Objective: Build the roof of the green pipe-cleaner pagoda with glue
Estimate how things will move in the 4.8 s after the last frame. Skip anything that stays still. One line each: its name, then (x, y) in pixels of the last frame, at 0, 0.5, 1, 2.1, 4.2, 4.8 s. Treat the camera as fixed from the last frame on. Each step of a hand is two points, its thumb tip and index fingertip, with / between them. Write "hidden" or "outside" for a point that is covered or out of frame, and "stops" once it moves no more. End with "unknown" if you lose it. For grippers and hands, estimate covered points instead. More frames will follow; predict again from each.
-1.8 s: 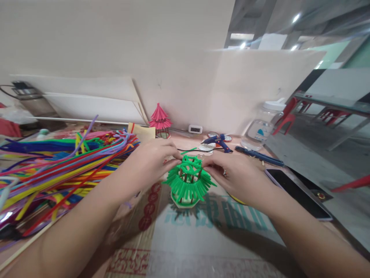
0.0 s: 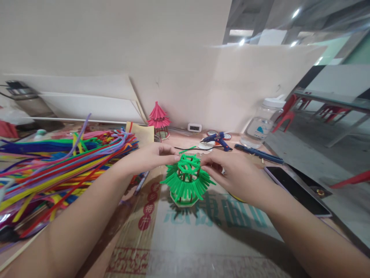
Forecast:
blue hot glue gun: (216, 138) (216, 138) (216, 138) (215, 138) (227, 149) (227, 149)
short green pipe-cleaner piece: (190, 160) (190, 159) (189, 158) (188, 157) (194, 151) (195, 152)
left hand: (182, 159)/(179, 164) (183, 159)/(180, 163) (183, 158)/(179, 162) (183, 158)/(177, 163) (189, 150)/(184, 154) (188, 150)/(183, 154)
right hand: (205, 166)/(202, 171) (205, 168)/(200, 167) (205, 166)/(198, 164) (215, 142)/(216, 140) (217, 162)/(220, 159) (217, 162)/(219, 156)

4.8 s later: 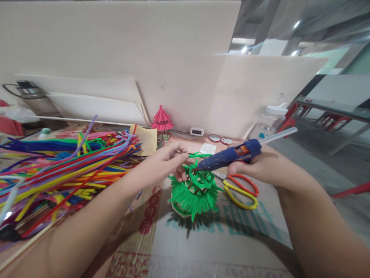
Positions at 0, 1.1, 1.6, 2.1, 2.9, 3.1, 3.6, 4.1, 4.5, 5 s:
blue hot glue gun: (232, 155) (239, 156) (239, 156) (238, 156) (239, 157) (239, 156) (237, 157) (240, 157) stops
right hand: (222, 167)/(223, 161) (231, 170)/(224, 160) unknown

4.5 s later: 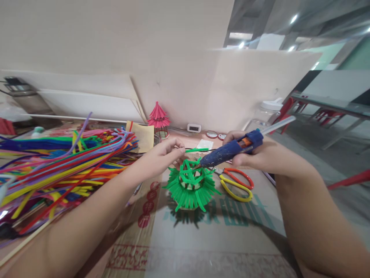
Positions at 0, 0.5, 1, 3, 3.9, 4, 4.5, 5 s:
green pipe-cleaner pagoda: (191, 185) (191, 185) (189, 182) (188, 177) stops
blue hot glue gun: (234, 148) (234, 150) (240, 144) (237, 147) (236, 146) (235, 146) (233, 147) (223, 135)
short green pipe-cleaner piece: (197, 151) (198, 150) (194, 148) (191, 145) stops
left hand: (189, 150)/(183, 154) (188, 150)/(183, 155) (186, 148)/(180, 152) (185, 146)/(178, 150) stops
right hand: (226, 163)/(224, 149) (224, 165)/(225, 154) (234, 159)/(231, 158) (232, 159)/(229, 152) (231, 157)/(226, 147) (231, 158)/(226, 149) (230, 158)/(225, 151) (219, 137)/(219, 142)

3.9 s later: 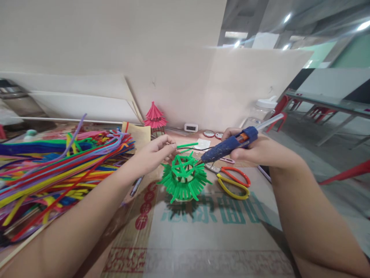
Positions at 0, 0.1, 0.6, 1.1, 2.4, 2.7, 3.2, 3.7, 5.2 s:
blue hot glue gun: (231, 144) (230, 145) (228, 146) (219, 134) (212, 138) stops
short green pipe-cleaner piece: (187, 145) (187, 145) (186, 145) (187, 145) (190, 151) (191, 153) (189, 154) (188, 156) (190, 158)
left hand: (180, 146)/(174, 150) (180, 146)/(174, 150) (180, 146)/(173, 150) (182, 146)/(174, 150) (181, 149)/(176, 155) (182, 151)/(176, 157) (178, 151)/(178, 153) (178, 164)/(181, 159) (183, 155)/(175, 167)
right hand: (226, 156)/(221, 146) (226, 157)/(221, 147) (225, 157)/(221, 150) (216, 136)/(216, 141) (203, 154)/(202, 155) (204, 156)/(204, 157) (205, 158)/(203, 163) (204, 160)/(201, 164) (207, 165)/(206, 173)

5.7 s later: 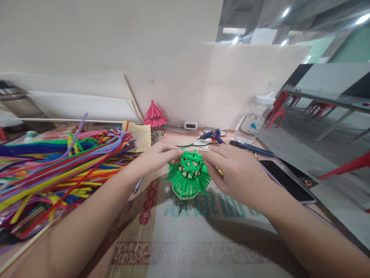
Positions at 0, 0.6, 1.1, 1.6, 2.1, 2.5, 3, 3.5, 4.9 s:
left hand: (186, 152)/(177, 164) (186, 152)/(180, 164) (186, 152)/(179, 165) (188, 154)/(182, 165) (189, 156)/(184, 166) (189, 156)/(182, 166) (179, 140)/(176, 146) (191, 158)/(193, 159) (190, 154)/(189, 151)
right hand: (208, 162)/(202, 166) (208, 165)/(204, 171) (213, 160)/(209, 162) (205, 164)/(195, 164) (205, 164)/(197, 165) (220, 142)/(225, 145) (225, 135)/(218, 141) (200, 167)/(185, 163) (198, 167)/(196, 166)

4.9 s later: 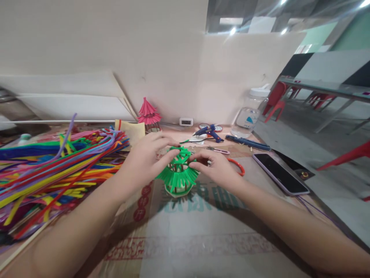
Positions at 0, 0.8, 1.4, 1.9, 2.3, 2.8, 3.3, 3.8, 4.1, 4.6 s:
green pipe-cleaner pagoda: (179, 173) (180, 176) (180, 177) (179, 178) (180, 174) (188, 173) (191, 173) (196, 183) stops
left hand: (178, 151)/(179, 148) (184, 162)/(182, 164) (183, 166)/(183, 166) (177, 158)/(176, 155) (166, 142)/(167, 148) (176, 146)/(180, 159) (186, 149)/(182, 168) (194, 166)/(188, 184) (196, 170)/(186, 186) (196, 168)/(186, 184)
right hand: (189, 163)/(188, 163) (188, 172)/(189, 173) (187, 174)/(188, 174) (187, 175)/(188, 175) (192, 167)/(192, 171) (201, 163)/(202, 166) (205, 159)/(195, 155) (213, 177)/(197, 180) (211, 179)/(197, 182) (212, 178)/(211, 178)

